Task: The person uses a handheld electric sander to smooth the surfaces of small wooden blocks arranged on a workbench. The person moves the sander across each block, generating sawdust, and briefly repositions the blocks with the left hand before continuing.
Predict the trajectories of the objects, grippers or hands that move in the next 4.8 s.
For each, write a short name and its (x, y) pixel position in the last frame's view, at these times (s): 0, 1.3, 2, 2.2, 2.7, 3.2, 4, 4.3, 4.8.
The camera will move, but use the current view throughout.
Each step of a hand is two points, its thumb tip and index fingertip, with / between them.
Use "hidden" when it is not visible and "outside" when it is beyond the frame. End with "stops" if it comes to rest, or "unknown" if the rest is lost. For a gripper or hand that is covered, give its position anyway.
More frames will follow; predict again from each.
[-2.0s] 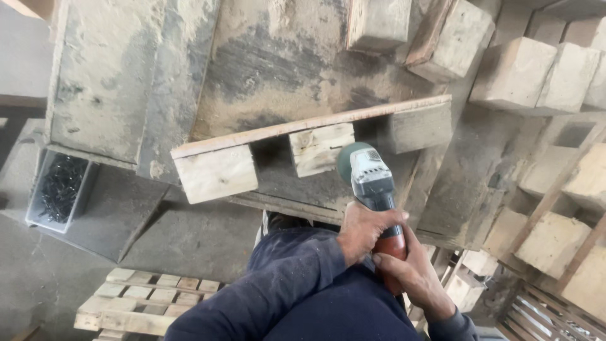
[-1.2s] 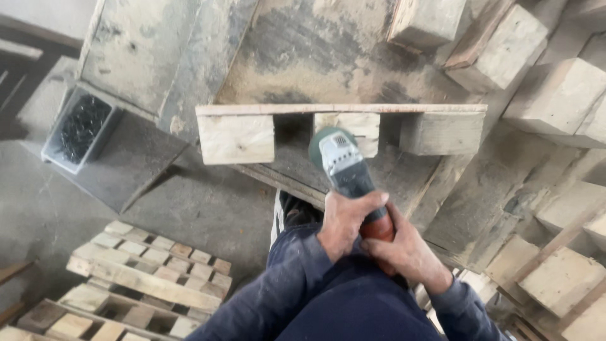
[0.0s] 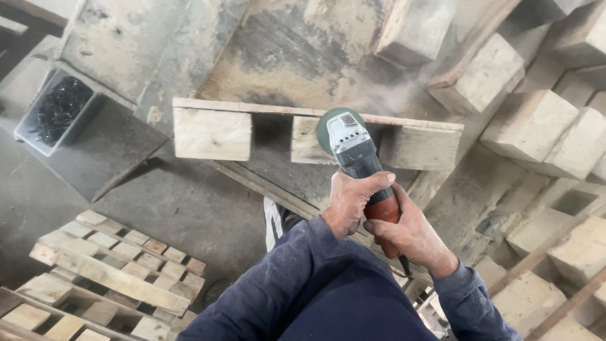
orange and grey electric sander with green disc: (363, 166) (453, 174) (425, 194) (376, 199) (349, 202) (357, 210) (371, 207) (357, 207) (356, 202)
left hand: (387, 175)/(382, 171) (483, 192)/(469, 186) (452, 223)/(440, 213) (401, 222)/(392, 215) (370, 226)/(365, 225) (380, 225)/(374, 222) (393, 233)/(384, 224) (380, 228)/(373, 223) (375, 233)/(369, 227)
right hand: (369, 224)/(376, 185) (450, 229)/(454, 205) (412, 257)/(421, 229) (368, 263)/(378, 231) (342, 268)/(359, 237) (350, 266)/(364, 235) (356, 265)/(374, 241) (352, 269)/(366, 232) (345, 266)/(362, 239)

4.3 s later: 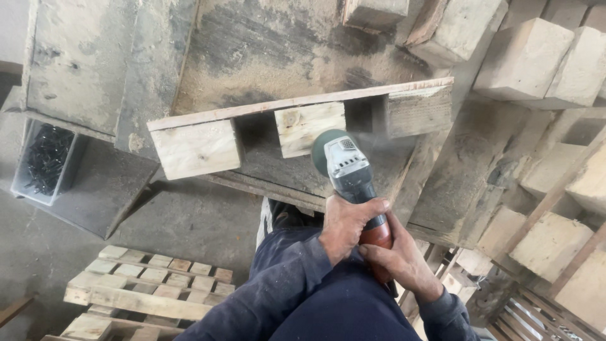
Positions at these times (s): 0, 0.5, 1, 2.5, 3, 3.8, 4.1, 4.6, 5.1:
orange and grey electric sander with green disc: (356, 187) (354, 182) (344, 205) (321, 201) (374, 167) (396, 123) (452, 125) (437, 138) (418, 137)
left hand: (384, 203)/(376, 200) (379, 209)/(372, 204) (370, 212)/(364, 206) (351, 209)/(349, 206) (401, 183)/(396, 181) (427, 131)/(417, 128) (482, 138)/(470, 138) (474, 148)/(460, 142) (457, 146)/(446, 147)
right hand: (365, 250)/(371, 210) (357, 248)/(369, 218) (355, 262)/(362, 217) (348, 263)/(353, 215) (384, 229)/(388, 195) (420, 183)/(418, 137) (460, 182)/(463, 150) (444, 200)/(445, 168) (431, 198)/(430, 167)

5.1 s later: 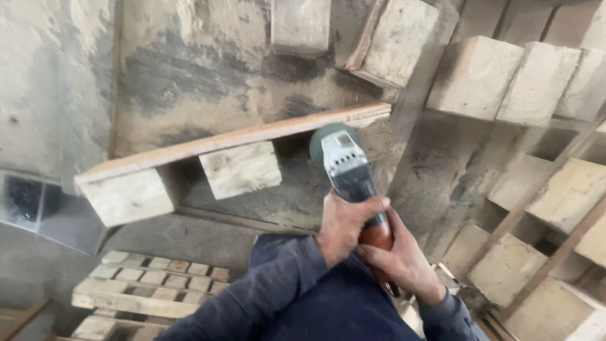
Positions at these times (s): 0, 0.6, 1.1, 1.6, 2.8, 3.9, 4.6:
orange and grey electric sander with green disc: (355, 185) (374, 223) (367, 213) (362, 200) (376, 235) (374, 222) (388, 220)
left hand: (386, 204)/(379, 202) (402, 234)/(393, 225) (393, 234)/(388, 225) (389, 225)/(387, 220) (401, 257)/(394, 239) (402, 246)/(395, 231) (414, 243)/(407, 228)
right hand: (366, 253)/(377, 211) (383, 286)/(388, 232) (375, 278)/(386, 228) (374, 273)/(385, 219) (383, 293)/(397, 234) (384, 287)/(401, 226) (391, 278)/(409, 223)

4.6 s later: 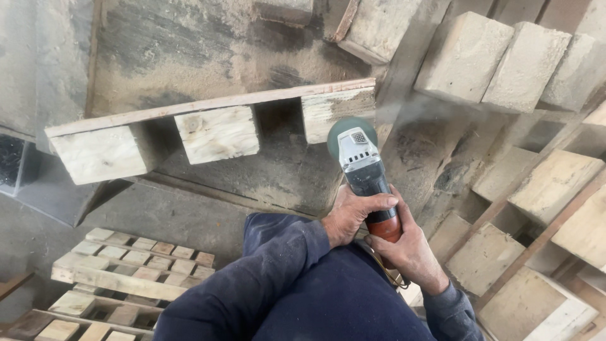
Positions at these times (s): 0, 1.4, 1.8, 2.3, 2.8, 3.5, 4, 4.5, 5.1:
orange and grey electric sander with green disc: (368, 180) (399, 181) (423, 190) (341, 193) (396, 180) (361, 179) (377, 178) (391, 178) (338, 160)
left hand: (392, 200)/(387, 188) (422, 204)/(418, 195) (445, 209)/(441, 199) (367, 206)/(365, 197) (421, 201)/(415, 190) (385, 192)/(381, 182) (403, 194)/(399, 186) (415, 197)/(412, 188) (366, 166)/(365, 160)
right hand: (369, 237)/(390, 185) (391, 237)/(417, 191) (407, 244)/(435, 205) (359, 250)/(368, 190) (391, 237)/(420, 189) (370, 234)/(386, 176) (381, 230)/(403, 181) (391, 232)/(416, 183) (356, 218)/(370, 163)

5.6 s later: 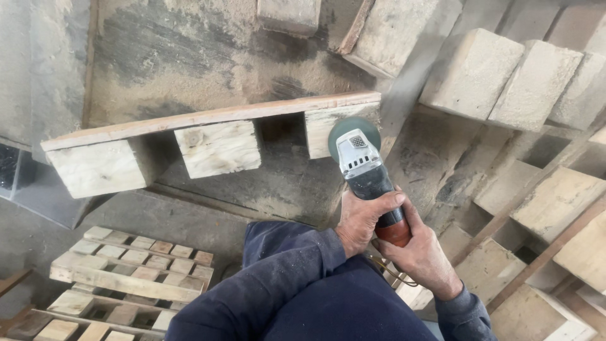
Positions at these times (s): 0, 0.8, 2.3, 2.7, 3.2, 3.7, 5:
orange and grey electric sander with green disc: (371, 185) (426, 181) (375, 182) (384, 181) (410, 180) (341, 168) (394, 171)
left hand: (399, 197)/(392, 189) (452, 202)/(445, 196) (403, 195)/(397, 190) (411, 195)/(406, 190) (439, 197)/(430, 191) (368, 175)/(364, 171) (421, 189)/(414, 181)
right hand: (379, 240)/(399, 189) (412, 241)/(445, 199) (379, 237)/(403, 189) (386, 236)/(409, 191) (405, 239)/(431, 197) (354, 227)/(370, 171) (386, 236)/(416, 185)

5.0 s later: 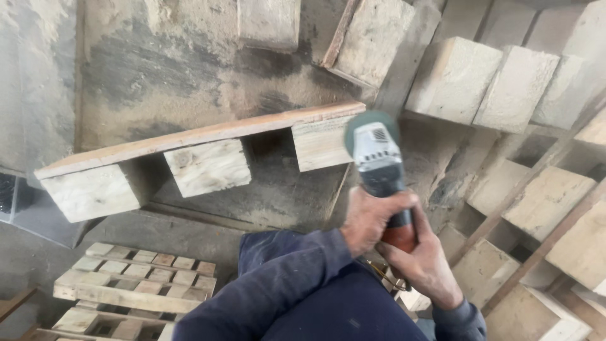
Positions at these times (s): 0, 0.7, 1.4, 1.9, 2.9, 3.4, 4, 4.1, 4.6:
orange and grey electric sander with green disc: (383, 180) (377, 177) (390, 165) (377, 187) (346, 188) (383, 165) (330, 173) (318, 154) (340, 161)
left hand: (410, 199)/(404, 190) (405, 193)/(399, 188) (413, 185)/(404, 182) (402, 193)/(394, 188) (370, 188)/(365, 184) (404, 200)/(397, 201) (355, 187)/(352, 183) (345, 176)/(343, 170) (367, 177)/(365, 170)
right hand: (379, 245)/(408, 191) (381, 241)/(405, 192) (387, 235)/(410, 191) (376, 250)/(399, 198) (350, 245)/(374, 191) (375, 245)/(400, 199) (341, 242)/(361, 185) (333, 230)/(347, 177) (346, 234)/(364, 180)

